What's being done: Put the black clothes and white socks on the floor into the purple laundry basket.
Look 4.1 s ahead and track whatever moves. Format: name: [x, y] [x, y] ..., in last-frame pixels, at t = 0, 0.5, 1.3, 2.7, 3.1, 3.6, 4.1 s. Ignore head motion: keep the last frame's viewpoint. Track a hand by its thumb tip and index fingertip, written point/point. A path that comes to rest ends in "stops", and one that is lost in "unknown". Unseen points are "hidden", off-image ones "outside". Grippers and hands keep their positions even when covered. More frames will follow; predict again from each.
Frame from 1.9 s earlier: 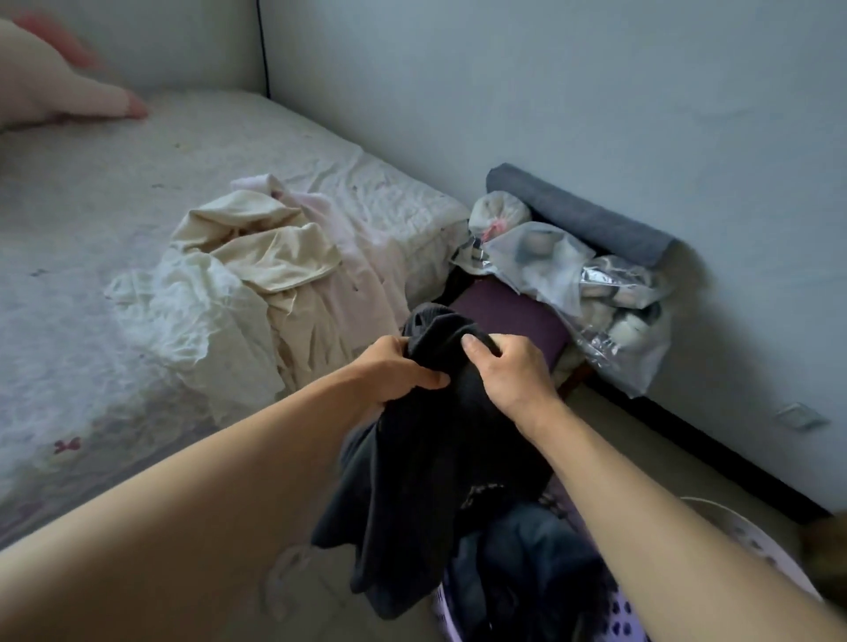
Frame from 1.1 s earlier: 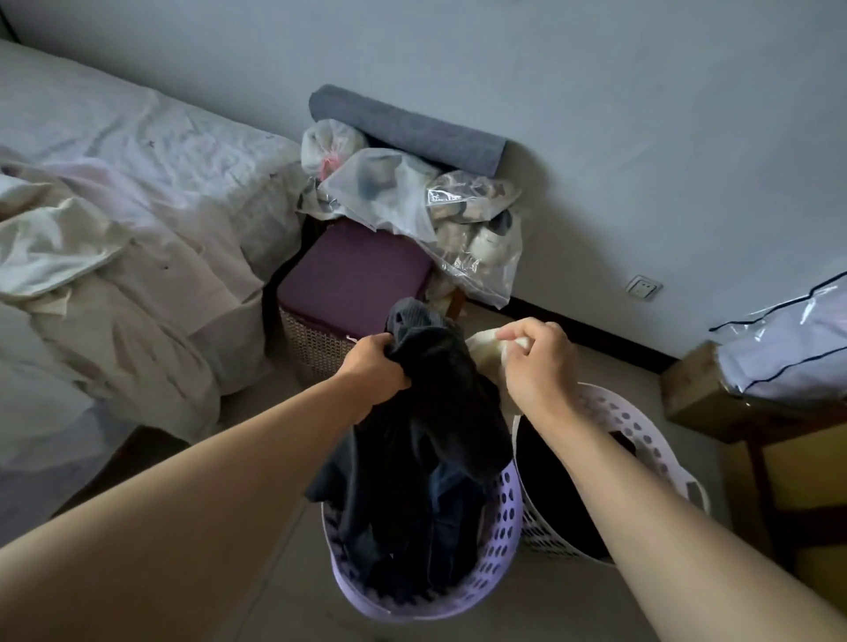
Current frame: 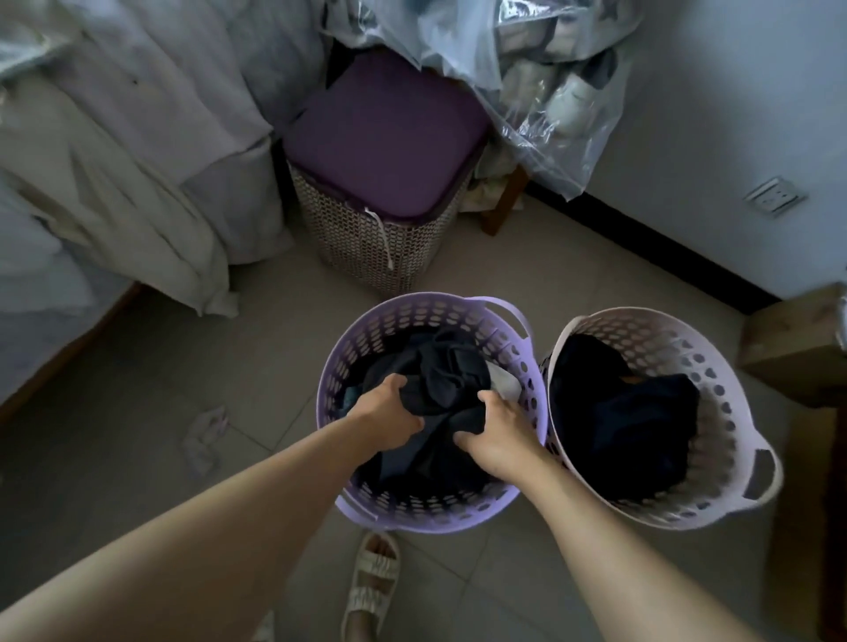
pinkish-white sock: [204, 439] [204, 439] [204, 439] [185, 445] [160, 402] [260, 382] [308, 389]
left hand: [423, 417]/[402, 373] [262, 424]/[250, 379] [109, 479]/[100, 452] [157, 459]/[156, 451] [134, 407]/[129, 399] [195, 385]/[208, 375] [242, 370]/[259, 355]
right hand: [453, 430]/[479, 391] [285, 408]/[319, 358] [110, 477]/[130, 428] [180, 459]/[175, 424] [146, 401]/[147, 401] [258, 378]/[255, 360] [314, 407]/[314, 380]

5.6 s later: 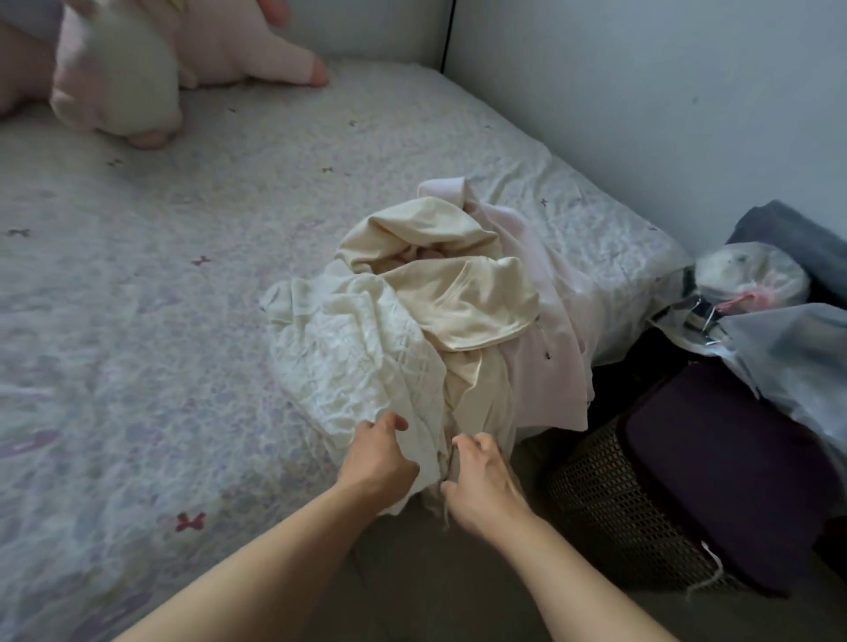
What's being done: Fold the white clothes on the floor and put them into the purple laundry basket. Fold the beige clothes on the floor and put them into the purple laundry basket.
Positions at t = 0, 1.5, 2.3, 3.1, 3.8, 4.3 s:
white garment: [357, 364] [413, 421] outside outside outside outside
left hand: [410, 460]/[404, 418] [432, 328]/[428, 317] outside outside outside [783, 566]/[743, 499]
right hand: [443, 476]/[451, 432] [472, 324]/[462, 313] outside unknown

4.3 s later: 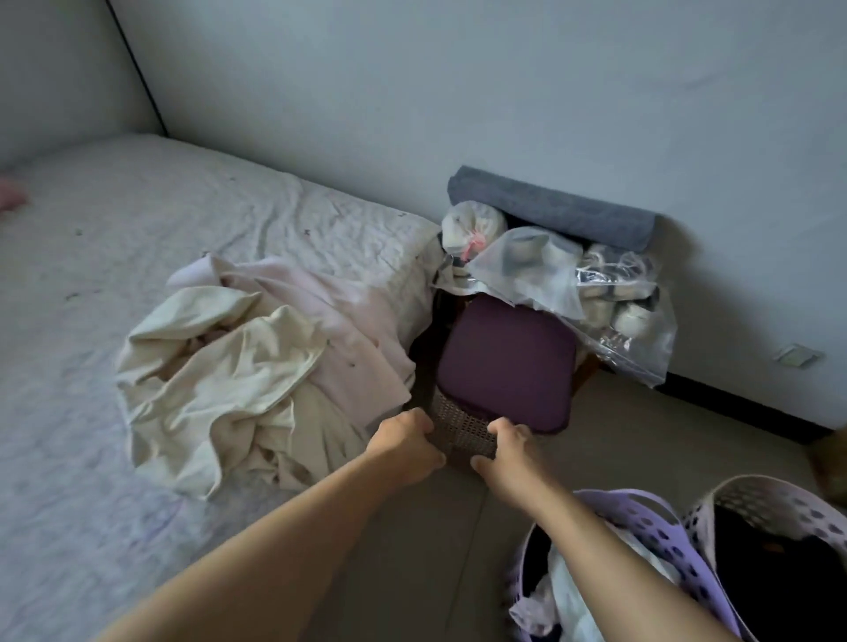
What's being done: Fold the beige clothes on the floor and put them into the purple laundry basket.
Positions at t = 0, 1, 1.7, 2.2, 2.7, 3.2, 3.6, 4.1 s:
beige garment: [232, 397] [232, 397] [254, 397] [247, 391] [286, 345] [362, 304] [412, 337] [517, 312]
left hand: [441, 453]/[429, 422] [213, 421]/[206, 399] [206, 433]/[191, 421] [191, 383]/[181, 355] [171, 250]/[175, 239] [279, 101]/[298, 106] [434, 141]/[414, 123] [587, 187]/[556, 175]
right hand: [473, 454]/[490, 424] [242, 400]/[239, 369] [231, 385]/[228, 382] [188, 310]/[175, 312] [202, 240]/[220, 211] [315, 236]/[325, 241] [463, 162]/[451, 154] outside

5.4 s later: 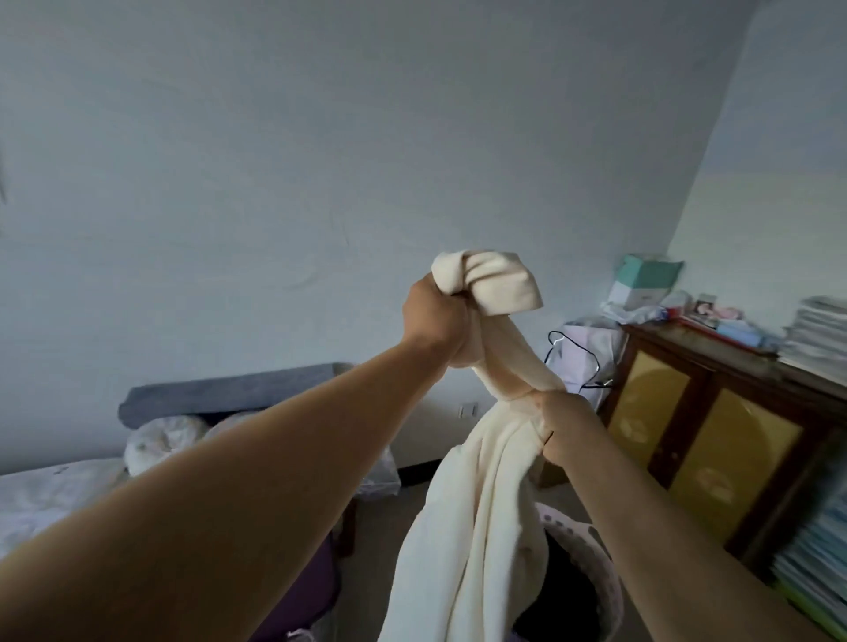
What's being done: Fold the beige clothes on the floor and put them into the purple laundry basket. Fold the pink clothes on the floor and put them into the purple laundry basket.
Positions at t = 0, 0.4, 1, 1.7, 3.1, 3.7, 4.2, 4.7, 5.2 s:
beige garment: [483, 457] [513, 514] [476, 599] outside outside outside outside outside hidden
left hand: [453, 305]/[466, 275] [481, 373]/[497, 352] [458, 528]/[467, 519] outside outside outside outside outside outside

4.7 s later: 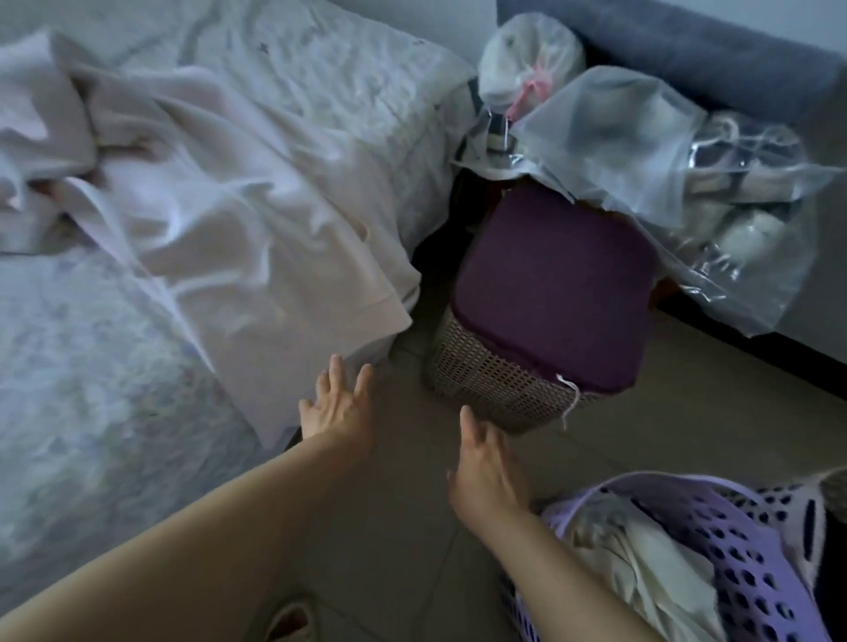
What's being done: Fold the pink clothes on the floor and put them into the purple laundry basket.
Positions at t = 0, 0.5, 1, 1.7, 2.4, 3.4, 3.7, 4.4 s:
pale pink garment: [232, 225] [232, 225] [199, 201] [201, 259] outside hidden hidden hidden
left hand: [363, 430]/[365, 359] [221, 305]/[152, 232] [162, 252]/[155, 258] [60, 209]/[4, 153] unknown
right hand: [450, 463]/[468, 396] [306, 366]/[313, 295] [170, 309]/[191, 200] [216, 71]/[133, 26] unknown

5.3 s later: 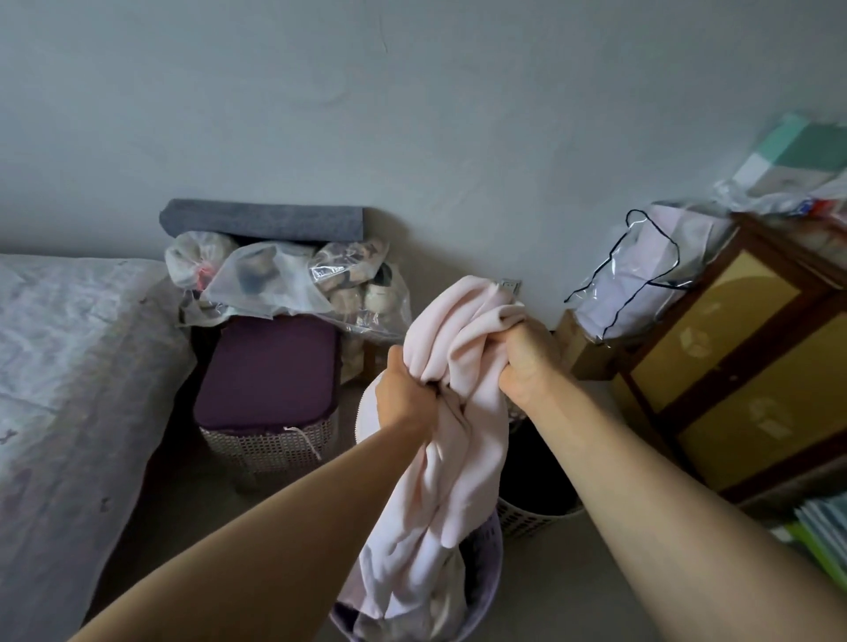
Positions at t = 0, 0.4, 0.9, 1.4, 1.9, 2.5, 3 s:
pale pink garment: [437, 443] [463, 427] [441, 475] [424, 507] [412, 522] [410, 542] [411, 535]
left hand: [426, 377]/[417, 364] [436, 402]/[424, 393] [413, 469]/[403, 462] [419, 500]/[400, 470] [431, 512]/[408, 498] [431, 559]/[420, 514] [435, 564]/[414, 511]
right hand: [484, 321]/[479, 316] [482, 353]/[479, 343] [437, 421]/[427, 424] [460, 473]/[460, 459] [428, 553]/[423, 492] [443, 558]/[437, 523] [433, 565]/[430, 512]

